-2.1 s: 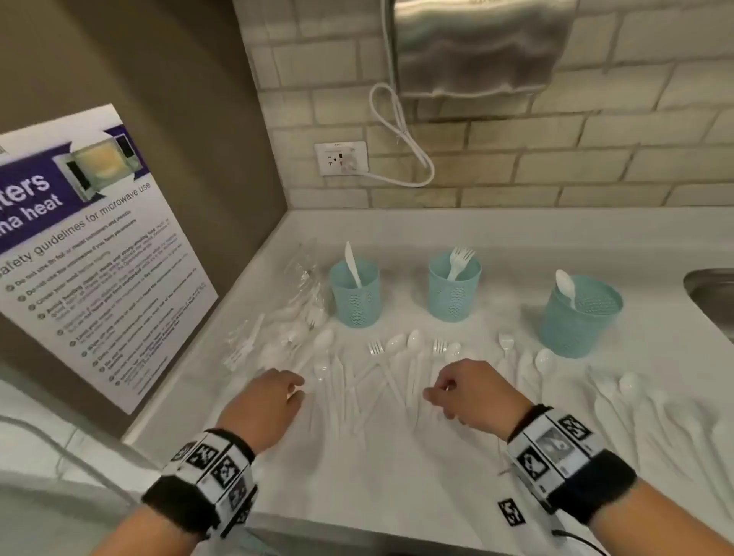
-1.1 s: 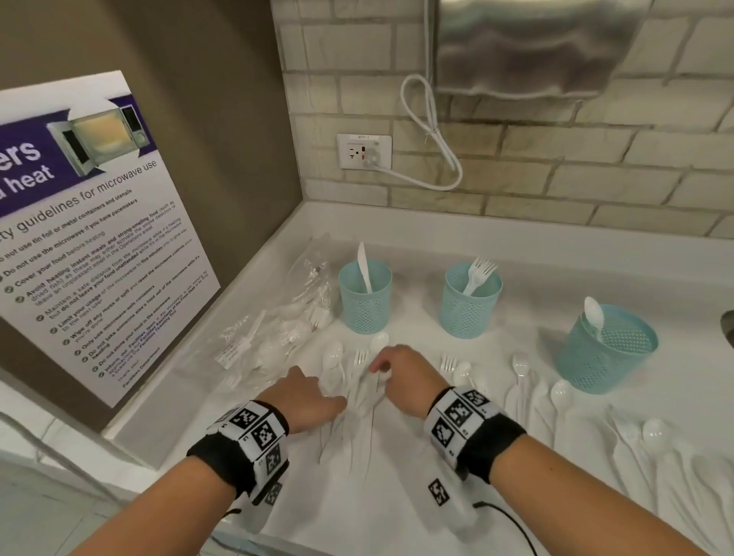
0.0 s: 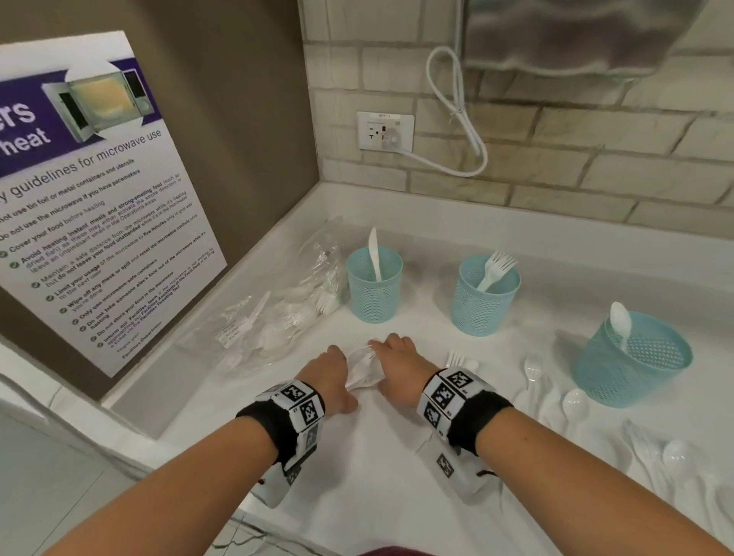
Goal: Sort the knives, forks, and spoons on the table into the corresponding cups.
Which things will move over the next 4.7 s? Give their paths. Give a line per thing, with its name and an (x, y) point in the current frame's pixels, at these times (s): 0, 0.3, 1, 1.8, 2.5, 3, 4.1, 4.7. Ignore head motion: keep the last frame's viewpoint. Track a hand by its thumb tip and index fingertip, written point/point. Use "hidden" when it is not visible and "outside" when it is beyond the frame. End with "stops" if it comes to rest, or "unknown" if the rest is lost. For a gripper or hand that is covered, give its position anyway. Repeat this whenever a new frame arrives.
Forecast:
bunch of white plastic cutlery: (362, 369) (372, 368) (394, 271) (380, 308) (368, 274) (318, 245) (344, 254) (355, 257)
pair of white plastic knives: hidden hidden hidden hidden (407, 268) (414, 215) hidden hidden
left hand: (355, 403)/(338, 367) (357, 389)/(346, 364) (403, 300)/(405, 270) (405, 335)/(408, 323) (384, 283)/(392, 289) (340, 259)/(347, 259) (376, 266)/(371, 256) (382, 273)/(378, 263)
right hand: (382, 380)/(371, 339) (376, 385)/(372, 352) (383, 254)/(387, 228) (390, 279)/(394, 255) (391, 264)/(394, 260) (428, 185)/(423, 192) (383, 239)/(376, 231) (372, 235)/(376, 249)

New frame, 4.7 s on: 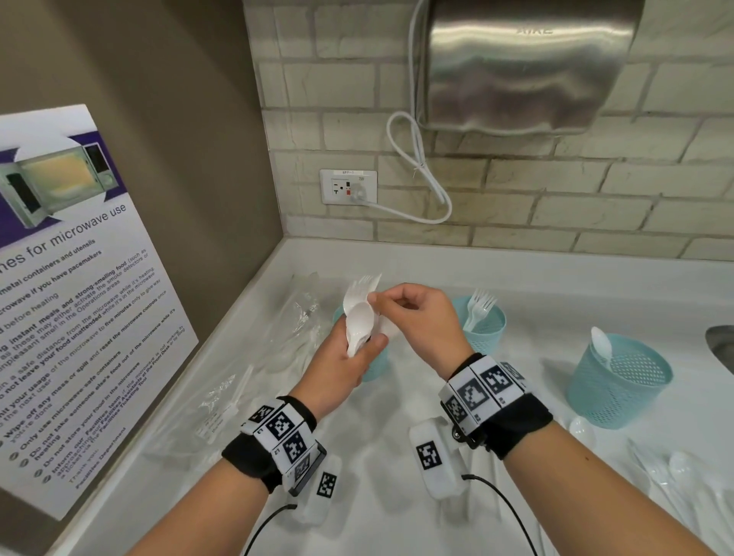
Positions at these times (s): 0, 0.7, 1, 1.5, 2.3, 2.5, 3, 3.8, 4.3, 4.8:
bunch of white plastic cutlery: (360, 319) (337, 308) (343, 311) (359, 314) (381, 307) (398, 312) (455, 310) (443, 314) (430, 310) (458, 313)
white plastic knife: (372, 296) (387, 301) hidden hidden hidden hidden hidden hidden hidden hidden
few white plastic forks: hidden hidden hidden hidden (425, 264) (432, 282) (473, 275) (518, 266) (486, 306) (481, 312)
left hand: (384, 331)/(376, 320) (347, 314)/(344, 310) (354, 312)/(362, 314) (364, 317)/(376, 313) (384, 320)/(392, 313) (403, 324)/(410, 327) (464, 317)/(471, 327) (440, 320)/(445, 327) (441, 326)/(432, 316) (468, 329)/(456, 319)
right hand: (370, 292)/(373, 306) (402, 257)/(405, 264) (371, 301)/(340, 280) (365, 291)/(377, 292) (402, 275)/(403, 249) (407, 288)/(410, 280) (457, 281)/(460, 270) (522, 234)/(533, 234) (498, 260)/(495, 248) (497, 295)/(497, 268)

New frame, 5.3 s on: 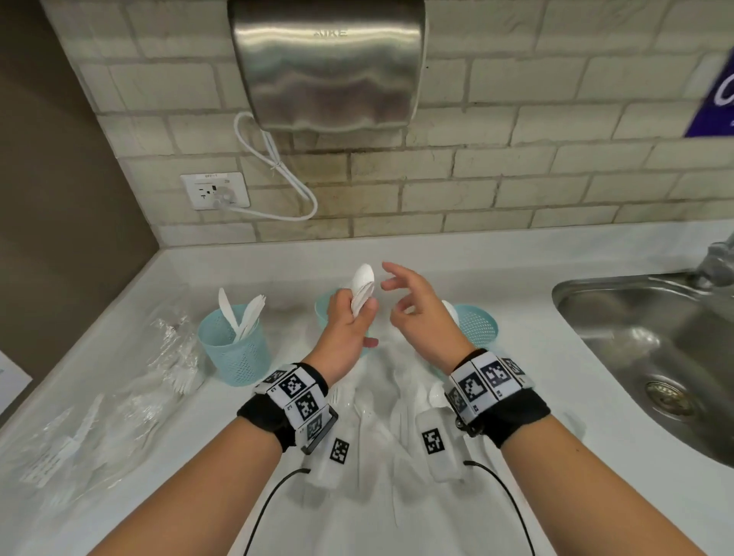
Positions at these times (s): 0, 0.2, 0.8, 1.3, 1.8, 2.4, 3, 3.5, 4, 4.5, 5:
bunch of white plastic cutlery: (361, 293) (394, 294) (490, 264) (452, 302) (458, 311) stops
bunch of white plastic cutlery: (390, 424) (390, 424) (390, 424) (390, 424) (390, 424) (360, 425) (358, 401) (357, 405) (358, 410) (327, 354) (321, 349)
left hand: (373, 295)/(367, 295) (417, 291)/(409, 291) (387, 356)/(390, 348) (345, 428)/(319, 399) (351, 444)/(320, 413) (396, 464)/(349, 424) (354, 442)/(334, 402) (344, 433)/(331, 407) (339, 434)/(330, 408) (347, 370)/(329, 340) (334, 364)/(334, 358)
right hand: (393, 310)/(381, 266) (391, 336)/(389, 320) (470, 285)/(478, 279) (444, 312)/(456, 306) (426, 404)/(433, 408) (388, 446)/(365, 427) (374, 416)/(375, 385) (369, 420)/(367, 388) (363, 431)/(365, 393) (319, 315)/(313, 310) (321, 305)/(310, 290)

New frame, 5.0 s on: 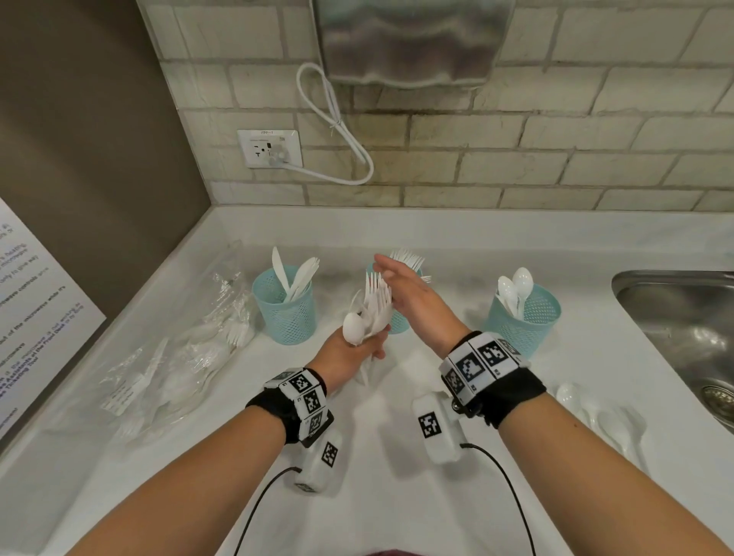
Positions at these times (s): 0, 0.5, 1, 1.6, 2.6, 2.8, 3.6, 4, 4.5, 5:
bunch of white plastic cutlery: (368, 318) (329, 238) (287, 207) (313, 263) (253, 263) (225, 264) (234, 276) (268, 277) (316, 268) (340, 258)
white plastic knife: hidden hidden (363, 328) (374, 226) (394, 173) (344, 167) (295, 227) hidden hidden hidden
pair of white plastic knives: hidden hidden hidden (345, 237) (327, 226) (303, 217) (302, 277) stops
few white plastic forks: hidden hidden hidden hidden hidden hidden hidden (290, 239) (347, 255) (383, 251)
left hand: (386, 333)/(385, 327) (349, 244)/(353, 258) (314, 214)/(325, 215) (333, 277)/(344, 277) (271, 275)/(282, 266) (240, 275)/(250, 267) (246, 286)/(257, 282) (281, 287)/(277, 305) (329, 269)/(344, 286) (358, 259)/(371, 263)
right hand: (383, 272)/(371, 256) (377, 318)/(369, 290) (350, 339)/(341, 337) (353, 222)/(345, 230) (358, 170)/(357, 177) (311, 169)/(311, 171) (282, 225)/(276, 223) (264, 222)/(274, 245) (332, 241)/(328, 253) (386, 222)/(380, 242)

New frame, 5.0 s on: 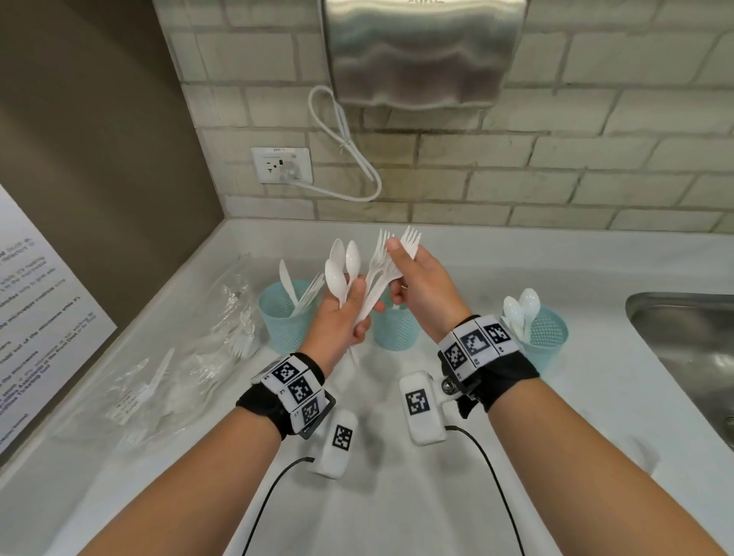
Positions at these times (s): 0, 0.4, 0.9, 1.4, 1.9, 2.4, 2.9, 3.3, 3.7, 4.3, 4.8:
bunch of white plastic cutlery: (343, 275) (352, 279) (365, 285) (452, 284) (584, 272) (537, 311) stops
few white plastic forks: (387, 268) (429, 240) (399, 287) stops
bunch of white plastic cutlery: (606, 470) (606, 470) (606, 470) (606, 470) (606, 470) (606, 470) (606, 470) (587, 473) (587, 453) (567, 447) (554, 438)
left hand: (360, 276)/(374, 280) (368, 280)/(368, 277) (381, 289)/(371, 287) (459, 312)/(451, 282) (542, 357)/(529, 334) (538, 362)/(526, 329) (548, 461)/(524, 462) (555, 450)/(528, 442) (605, 498)/(526, 417) (559, 490)/(517, 417) (516, 461)/(501, 413)
right hand: (388, 241)/(383, 261) (419, 234)/(419, 239) (400, 256)/(416, 238) (434, 279)/(446, 287) (566, 260)/(584, 268) (593, 337)/(600, 342) (637, 477)/(618, 449) (596, 469)/(573, 423) (578, 464)/(583, 430) (554, 466)/(558, 423) (536, 452)/(534, 445)

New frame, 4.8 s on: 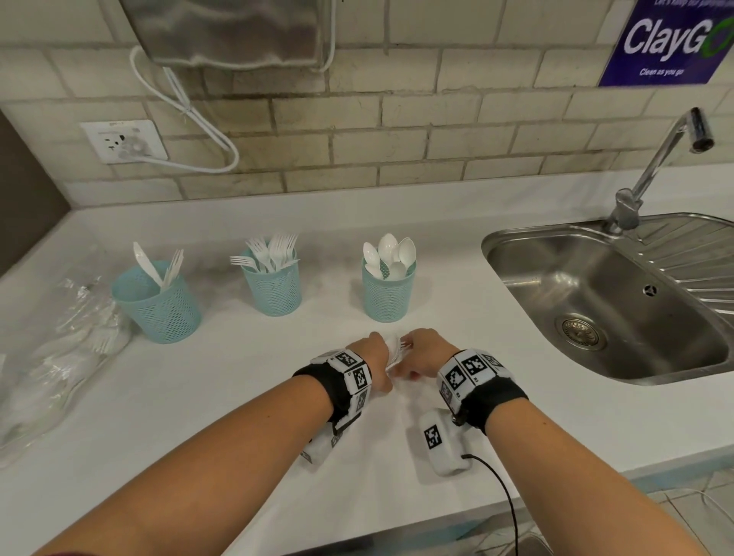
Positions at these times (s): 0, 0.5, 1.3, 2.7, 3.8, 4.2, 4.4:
bunch of white plastic cutlery: (396, 353) (379, 360) (273, 321) (146, 263) (23, 251) (33, 260) (42, 255)
white plastic knife: hidden hidden hidden (220, 215) (167, 230) (141, 201) (163, 272)
left hand: (386, 385)/(375, 349) (366, 378)/(361, 355) (317, 333)/(313, 311) (199, 272)/(193, 260) (87, 252)/(89, 246) (95, 262)/(100, 264) (104, 260)/(110, 260)
right hand: (400, 374)/(401, 369) (379, 372)/(392, 347) (284, 273)/(297, 252) (165, 201)/(185, 210) (117, 209)/(134, 209) (104, 151)/(89, 166) (118, 197)/(114, 218)

